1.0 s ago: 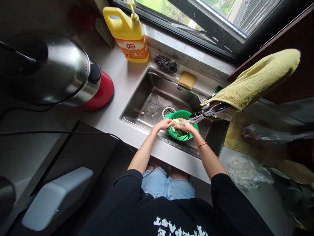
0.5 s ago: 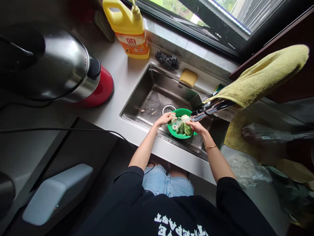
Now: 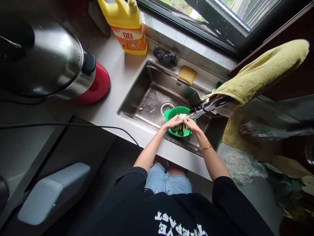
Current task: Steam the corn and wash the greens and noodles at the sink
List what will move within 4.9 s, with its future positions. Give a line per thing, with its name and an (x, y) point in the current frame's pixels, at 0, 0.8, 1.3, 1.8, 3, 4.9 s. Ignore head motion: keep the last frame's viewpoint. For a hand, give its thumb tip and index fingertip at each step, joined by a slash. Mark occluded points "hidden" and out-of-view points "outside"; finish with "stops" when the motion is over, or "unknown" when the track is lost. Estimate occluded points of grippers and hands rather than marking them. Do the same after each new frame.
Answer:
leafy greens: (181, 125) (186, 130) (192, 128) (189, 127) (186, 127) (170, 120)
left hand: (185, 121)/(183, 117) (182, 127)/(183, 126) (182, 117)/(181, 122) (189, 121)/(186, 122) unknown

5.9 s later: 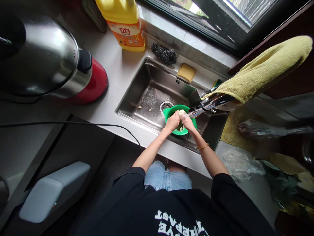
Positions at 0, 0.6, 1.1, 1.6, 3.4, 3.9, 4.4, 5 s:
leafy greens: (181, 118) (179, 122) (180, 123) hidden (176, 122) (181, 123) (187, 124) (183, 121)
left hand: (180, 117)/(180, 113) (176, 116)/(179, 114) (179, 117)/(180, 115) (180, 115)/(179, 112) (180, 117)/(180, 124) (181, 119)/(183, 117) (180, 117)/(181, 119) (184, 119)/(184, 120)

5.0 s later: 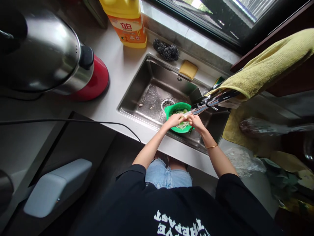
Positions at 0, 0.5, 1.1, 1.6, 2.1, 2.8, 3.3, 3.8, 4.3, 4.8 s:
leafy greens: (185, 118) (185, 119) (180, 119) (184, 120) (191, 121) (243, 120) (226, 141) (205, 138) (166, 116) (165, 113)
black-handled kitchen scissors: hidden hidden hidden hidden outside outside (237, 136) (208, 136) (187, 134) (182, 128)
left hand: (186, 117)/(186, 118) (186, 118)/(184, 117) (184, 118)/(182, 120) (184, 116)/(183, 117) (196, 121)/(191, 124) (242, 127)/(240, 123) (229, 148)/(217, 144) (206, 140)/(197, 137) (168, 119)/(167, 118) (164, 118)/(165, 118)
right hand: (187, 114)/(187, 116) (184, 111)/(187, 114) (182, 111)/(184, 116) (186, 123)/(188, 113) outside unknown

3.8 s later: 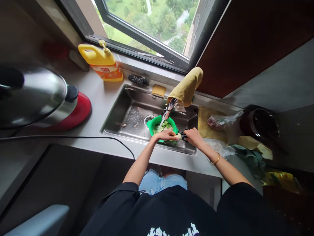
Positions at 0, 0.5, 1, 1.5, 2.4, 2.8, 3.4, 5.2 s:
leafy greens: (178, 136) (145, 127) (145, 125) (142, 124) (145, 123) (161, 124) (158, 125) hidden
black-handled kitchen scissors: (184, 136) (166, 138) (160, 133) (158, 133) (163, 129) (179, 129) (178, 130) hidden
left hand: (179, 137)/(173, 137) (147, 129)/(147, 128) (145, 129)/(146, 129) (142, 127)/(144, 129) (149, 125)/(148, 123) (162, 117)/(162, 122) (158, 120)/(159, 121) unknown
right hand: (186, 137)/(184, 134) (165, 147)/(169, 144) (156, 140)/(163, 137) (154, 137)/(163, 136) (160, 132)/(166, 135) (182, 133)/(184, 129) (179, 133)/(184, 135) (228, 86)/(227, 84)

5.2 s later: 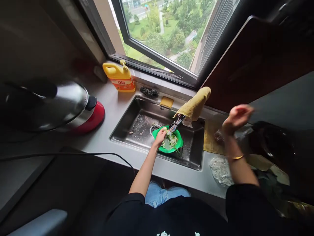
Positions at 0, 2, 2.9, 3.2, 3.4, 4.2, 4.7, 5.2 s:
green plastic colander: (168, 140) (168, 140) (164, 138) (162, 138) (163, 135) (165, 136) (162, 137) (163, 134)
leafy greens: hidden (164, 137) (170, 137) (162, 139) (161, 136) (163, 138) (167, 140) (160, 136)
thin white noodles: (171, 142) (162, 138) (168, 143) (165, 142) (161, 134) (169, 139) (166, 144) (166, 136)
right hand: (237, 106)/(235, 104) (165, 141)/(165, 131) unknown

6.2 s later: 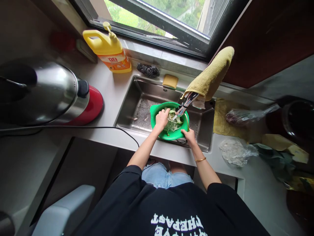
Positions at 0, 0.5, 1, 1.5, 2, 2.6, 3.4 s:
leafy greens: (171, 118) (176, 122) (173, 119) (171, 124) (174, 121) (176, 121) (177, 123)
thin white noodles: (171, 125) (173, 125) (171, 126) (172, 124) (173, 124) (177, 123) (179, 124)
left hand: (168, 118)/(170, 111) (172, 130)/(173, 113) (167, 116)/(170, 110) (172, 116)/(169, 113) (174, 121)/(174, 115) (179, 123)/(169, 110) (179, 126)/(173, 114)

